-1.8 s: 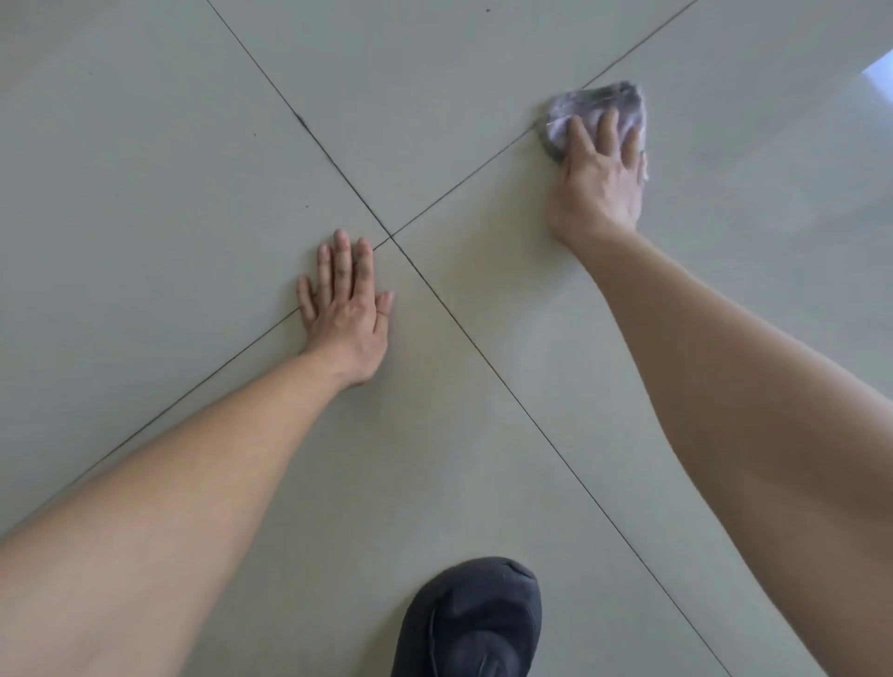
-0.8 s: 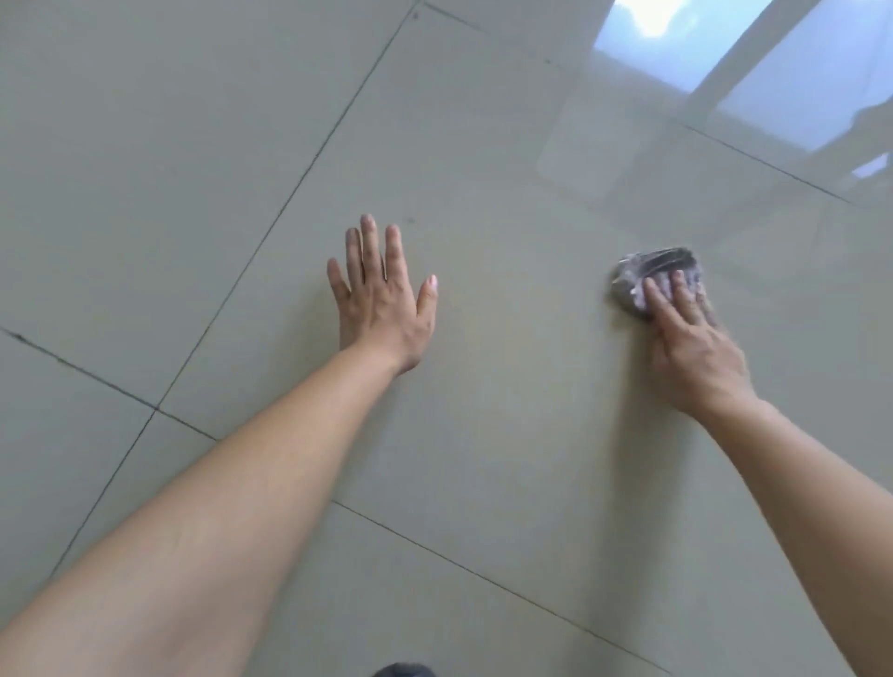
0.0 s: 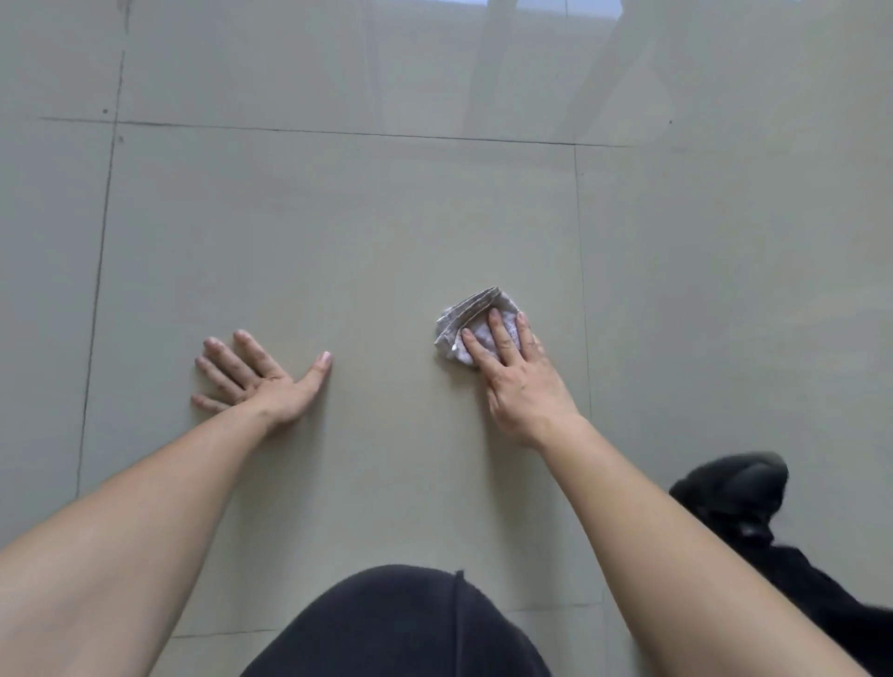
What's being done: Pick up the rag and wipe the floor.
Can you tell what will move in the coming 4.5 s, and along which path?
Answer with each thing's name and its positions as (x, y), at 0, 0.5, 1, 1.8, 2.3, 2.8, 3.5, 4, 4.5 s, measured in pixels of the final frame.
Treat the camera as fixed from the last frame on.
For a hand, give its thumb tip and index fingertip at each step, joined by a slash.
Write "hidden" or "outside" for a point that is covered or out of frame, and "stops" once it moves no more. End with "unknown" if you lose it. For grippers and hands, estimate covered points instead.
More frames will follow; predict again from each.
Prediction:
folded gray rag: (479, 325) (386, 298) (456, 166) (286, 217) (371, 248) (315, 184) (208, 179) (83, 249) (152, 357)
left hand: (332, 355)/(240, 337) (330, 358)/(240, 336) (327, 358)/(237, 335) (326, 360)/(233, 336) (259, 363)/(221, 342) (174, 407)/(107, 413) stops
right hand: (492, 370)/(472, 322) (402, 348)/(378, 319) (451, 206)/(447, 172) (304, 247)/(274, 226) (377, 290)/(361, 249) (342, 208)/(321, 184) (238, 205)/(216, 181) (130, 255)/(93, 254) (205, 364)/(165, 373)

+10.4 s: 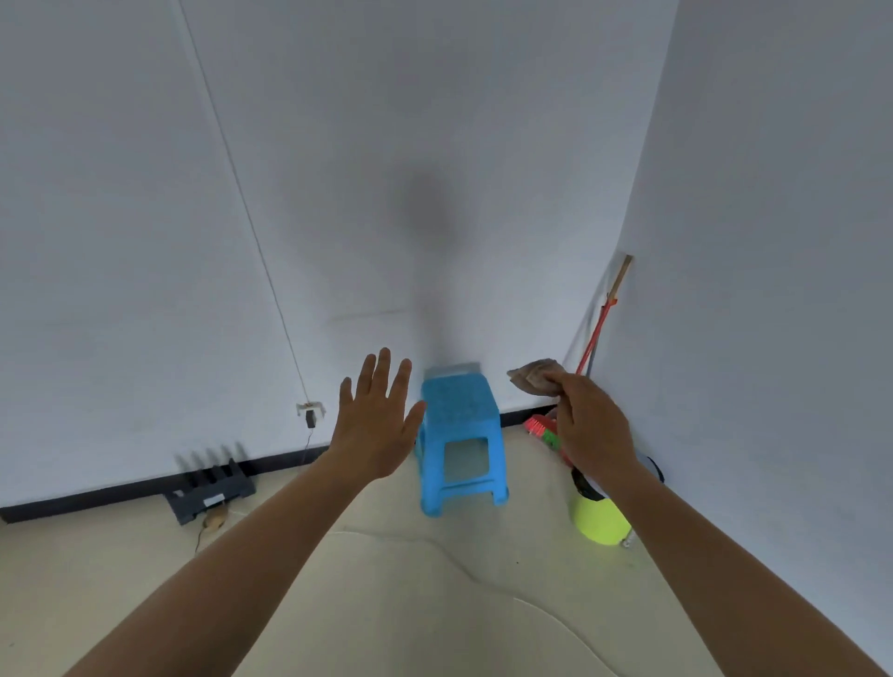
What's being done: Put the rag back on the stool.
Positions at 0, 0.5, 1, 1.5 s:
folded gray rag: (536, 377) (513, 304) (483, 348) (464, 398)
left hand: (418, 399)/(403, 356) (453, 313)/(445, 296) (444, 359)/(439, 350) (435, 425)/(436, 414)
right hand: (570, 400)/(549, 380) (532, 310)/(519, 301) (493, 348)/(488, 342) (462, 412)/(467, 404)

